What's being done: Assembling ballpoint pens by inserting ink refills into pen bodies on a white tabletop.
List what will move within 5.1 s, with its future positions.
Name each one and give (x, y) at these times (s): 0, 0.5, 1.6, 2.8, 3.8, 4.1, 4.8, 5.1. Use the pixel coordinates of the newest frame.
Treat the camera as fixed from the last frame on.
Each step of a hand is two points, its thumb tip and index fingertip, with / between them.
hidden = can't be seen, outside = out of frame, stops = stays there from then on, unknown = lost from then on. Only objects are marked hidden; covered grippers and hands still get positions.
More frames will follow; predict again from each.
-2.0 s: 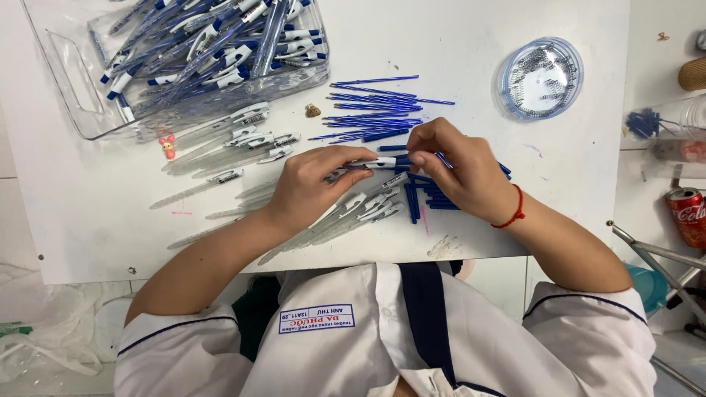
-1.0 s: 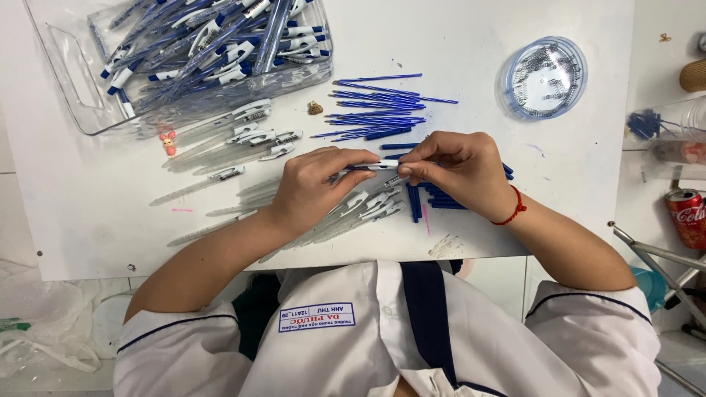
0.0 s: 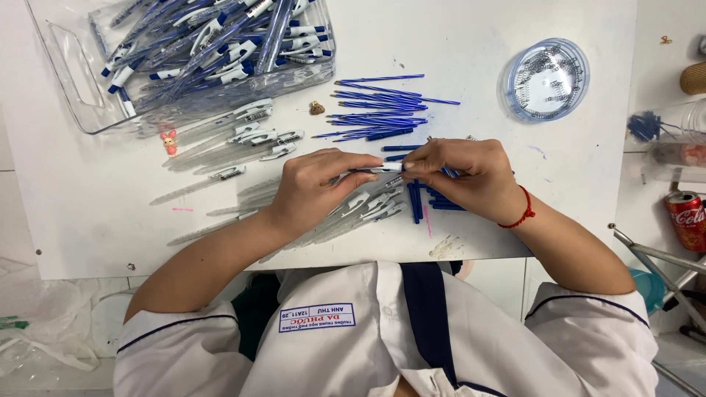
clear pen with white clip: (364, 169) (363, 160) (260, 51) hidden hidden hidden hidden hidden
clear pen barrel with white clip: hidden hidden (294, 173) (335, 130) (363, 153) (369, 156) (357, 139) (350, 136)
left hand: (374, 175)/(379, 163) (374, 168)/(377, 151) (263, 49)/(250, 20) (332, 136)/(351, 116) (377, 156)/(382, 142) (379, 160)/(387, 148) (364, 142)/(369, 128) (362, 144)/(363, 126)
right hand: (411, 175)/(409, 173) (410, 162)/(406, 152) (442, 131)/(430, 120) (555, 90)/(545, 95) (417, 158)/(407, 147) (412, 153)/(403, 148) (423, 127)/(418, 123) (484, 98)/(474, 97)

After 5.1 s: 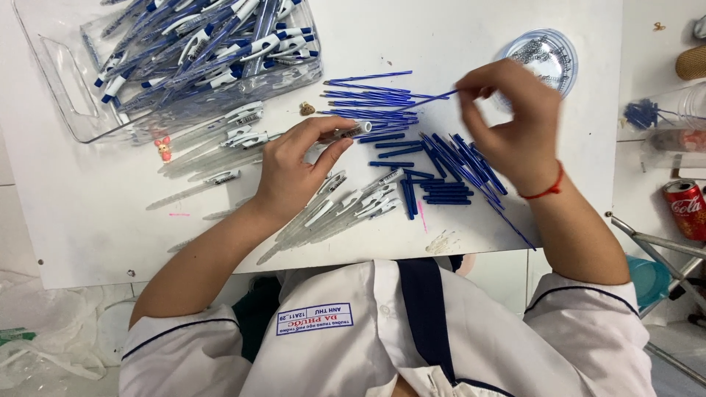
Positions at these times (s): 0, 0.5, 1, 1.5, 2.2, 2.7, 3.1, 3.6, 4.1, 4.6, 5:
clear pen barrel with white clip: (336, 135) (339, 134) (341, 137) (337, 126) (350, 136) (350, 138) (352, 146) (356, 145) (356, 144) (359, 152) (358, 154)
thin blue ink refill: (425, 101) (443, 105) hidden hidden (337, 141) (335, 145) (345, 149) (348, 148) (348, 148) (352, 154) (351, 156)
dark blue pen plunger: (397, 144) (397, 144) (397, 144) (397, 152) (425, 115) (424, 120) (420, 124) (468, 110) (419, 128) (409, 144) (414, 141)
left hand: (350, 142)/(350, 124) (351, 141)/(352, 123) (345, 148)/(338, 126) (334, 134)/(331, 119) (348, 144)/(356, 119) (355, 151)/(359, 127) (358, 157)/(364, 134) (359, 157)/(367, 136) stops
right hand: (469, 91)/(459, 91) (485, 90)/(486, 96) (418, 141)/(409, 135) (410, 154)/(405, 144) (443, 118)/(434, 102) (453, 119)/(458, 109) (449, 120)/(453, 113) (482, 90)/(472, 87) (428, 132)/(415, 94) (416, 138)/(411, 135) (413, 141)/(422, 132)

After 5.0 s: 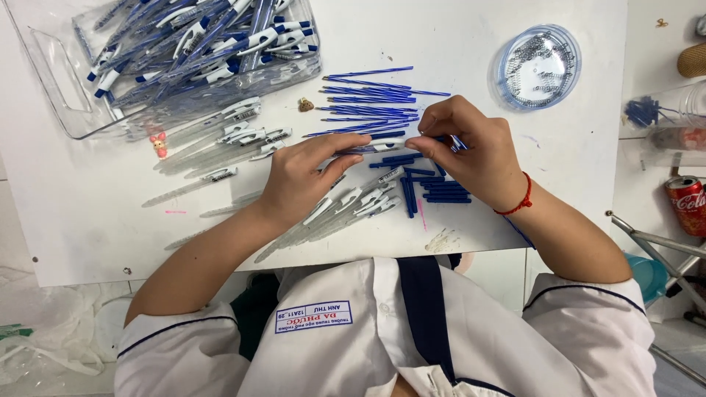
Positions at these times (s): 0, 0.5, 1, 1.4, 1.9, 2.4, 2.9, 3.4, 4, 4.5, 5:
left hand: (360, 154)/(369, 136) (356, 152)/(362, 136) (354, 152)/(361, 146) (354, 156)/(363, 152) (351, 148)/(356, 142) (355, 152)/(346, 138) (357, 156)/(353, 143) (355, 156)/(358, 150) (361, 163)/(359, 149) (362, 165)/(359, 147) (359, 168)/(358, 153)
right hand: (414, 137)/(424, 127) (423, 137)/(426, 121) (423, 143)/(422, 135) (416, 149)/(416, 141) (430, 136)/(430, 128) (452, 130)/(458, 119) (433, 146)/(435, 137) (425, 147)/(416, 145) (417, 156)/(414, 137) (410, 154)/(411, 150) (413, 150)/(415, 143)

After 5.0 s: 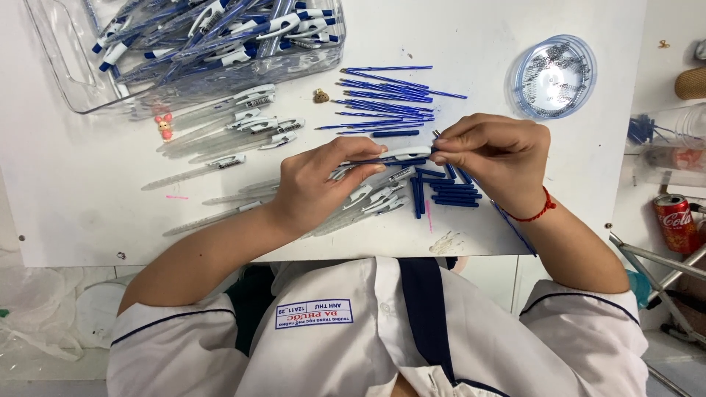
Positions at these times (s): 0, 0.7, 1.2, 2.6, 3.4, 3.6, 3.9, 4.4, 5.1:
clear pen barrel with white clip: (382, 157) (381, 155) (376, 138) hidden hidden hidden hidden hidden hidden
clear pen barrel with white clip: hidden hidden hidden (322, 138) (377, 154) (377, 147) (379, 147) (380, 149) (360, 112)
dark blue pen plunger: (434, 149) (432, 147) (425, 131) hidden hidden hidden hidden hidden hidden
left hand: (376, 165)/(379, 149) (376, 161)/(379, 149) (370, 146)/(370, 135) (338, 148)/(333, 134) (382, 151)/(399, 139) (380, 151)/(392, 132) (382, 153)/(392, 138) (383, 153)/(394, 138) (361, 121)/(373, 100)
right hand: (432, 151)/(435, 143) (429, 151)/(433, 142) (430, 145)/(429, 114) (503, 88)/(499, 73) (555, 86)/(549, 91) (552, 79)/(552, 70) (434, 149)/(425, 145) (422, 153)/(412, 147) (425, 123)/(421, 119)

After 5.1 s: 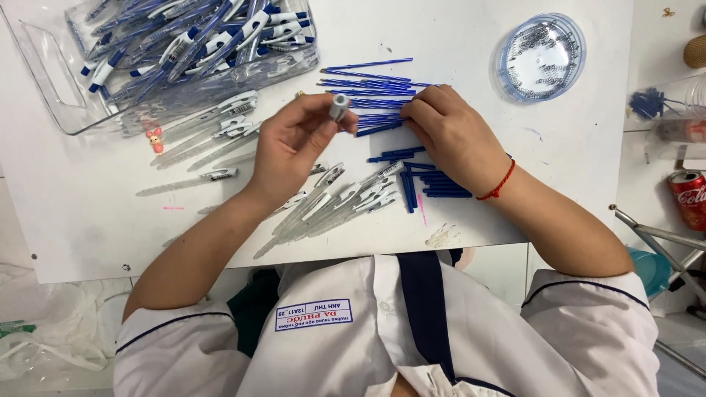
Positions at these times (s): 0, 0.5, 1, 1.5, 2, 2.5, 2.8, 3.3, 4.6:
clear pen barrel with white clip: (335, 114) (348, 111) (346, 116) (339, 113) (348, 126) (349, 123) (345, 120) (347, 119) (351, 122)
thin blue ink refill: hidden hidden (420, 96) (446, 88) (397, 112) (340, 127) (335, 126) (336, 124) (342, 126)
dark blue pen plunger: (379, 129) (379, 129) (379, 129) (379, 129) (379, 129) (381, 134) (396, 117) (409, 108) (421, 95)
left hand: (337, 122)/(347, 100) (344, 125)/(351, 99) (352, 126)/(354, 104) (346, 119)/(348, 99) (359, 134)/(363, 111) (354, 129)/(361, 102) (352, 130)/(351, 107) (350, 127)/(352, 109) (353, 132)/(357, 113)
right hand: (408, 118)/(404, 114) (413, 120)/(412, 114) (465, 96)/(459, 94) (496, 84)/(489, 87) (434, 119)/(425, 97) (404, 129)/(400, 125) (419, 118)/(415, 111) (440, 110)/(437, 107) (425, 98)/(415, 72)

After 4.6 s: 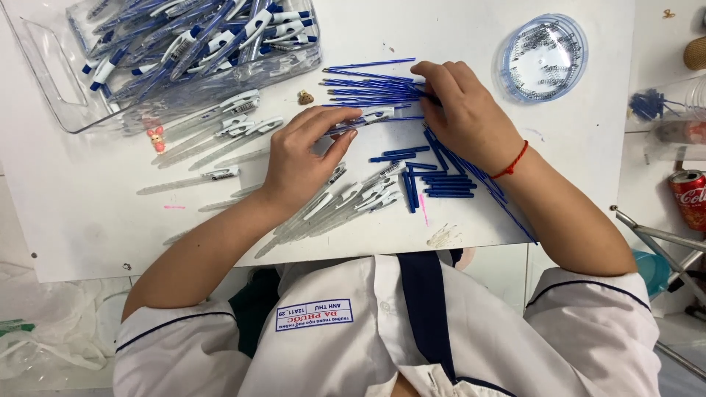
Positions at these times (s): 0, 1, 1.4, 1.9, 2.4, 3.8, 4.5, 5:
clear pen barrel with white clip: (353, 121) (361, 130) (358, 125) (360, 114) (365, 102) (372, 109) (383, 101) hidden
dark blue pen plunger: (422, 95) (422, 121) (415, 114) (413, 106) (424, 94) (430, 94) (447, 82) hidden
left hand: (355, 131)/(359, 112) (362, 136)/(367, 117) (359, 133)/(360, 112) (356, 123)/(337, 114) (341, 111)/(332, 108) (351, 122)/(341, 119) (348, 123)/(342, 110) (168, 19)/outside
right hand: (427, 98)/(417, 72) (406, 124)/(408, 109) (410, 122)/(415, 102) (419, 109)/(416, 99) (430, 97)/(427, 86) (435, 98)/(432, 88) (447, 88)/(441, 76) (465, 68)/(452, 50)

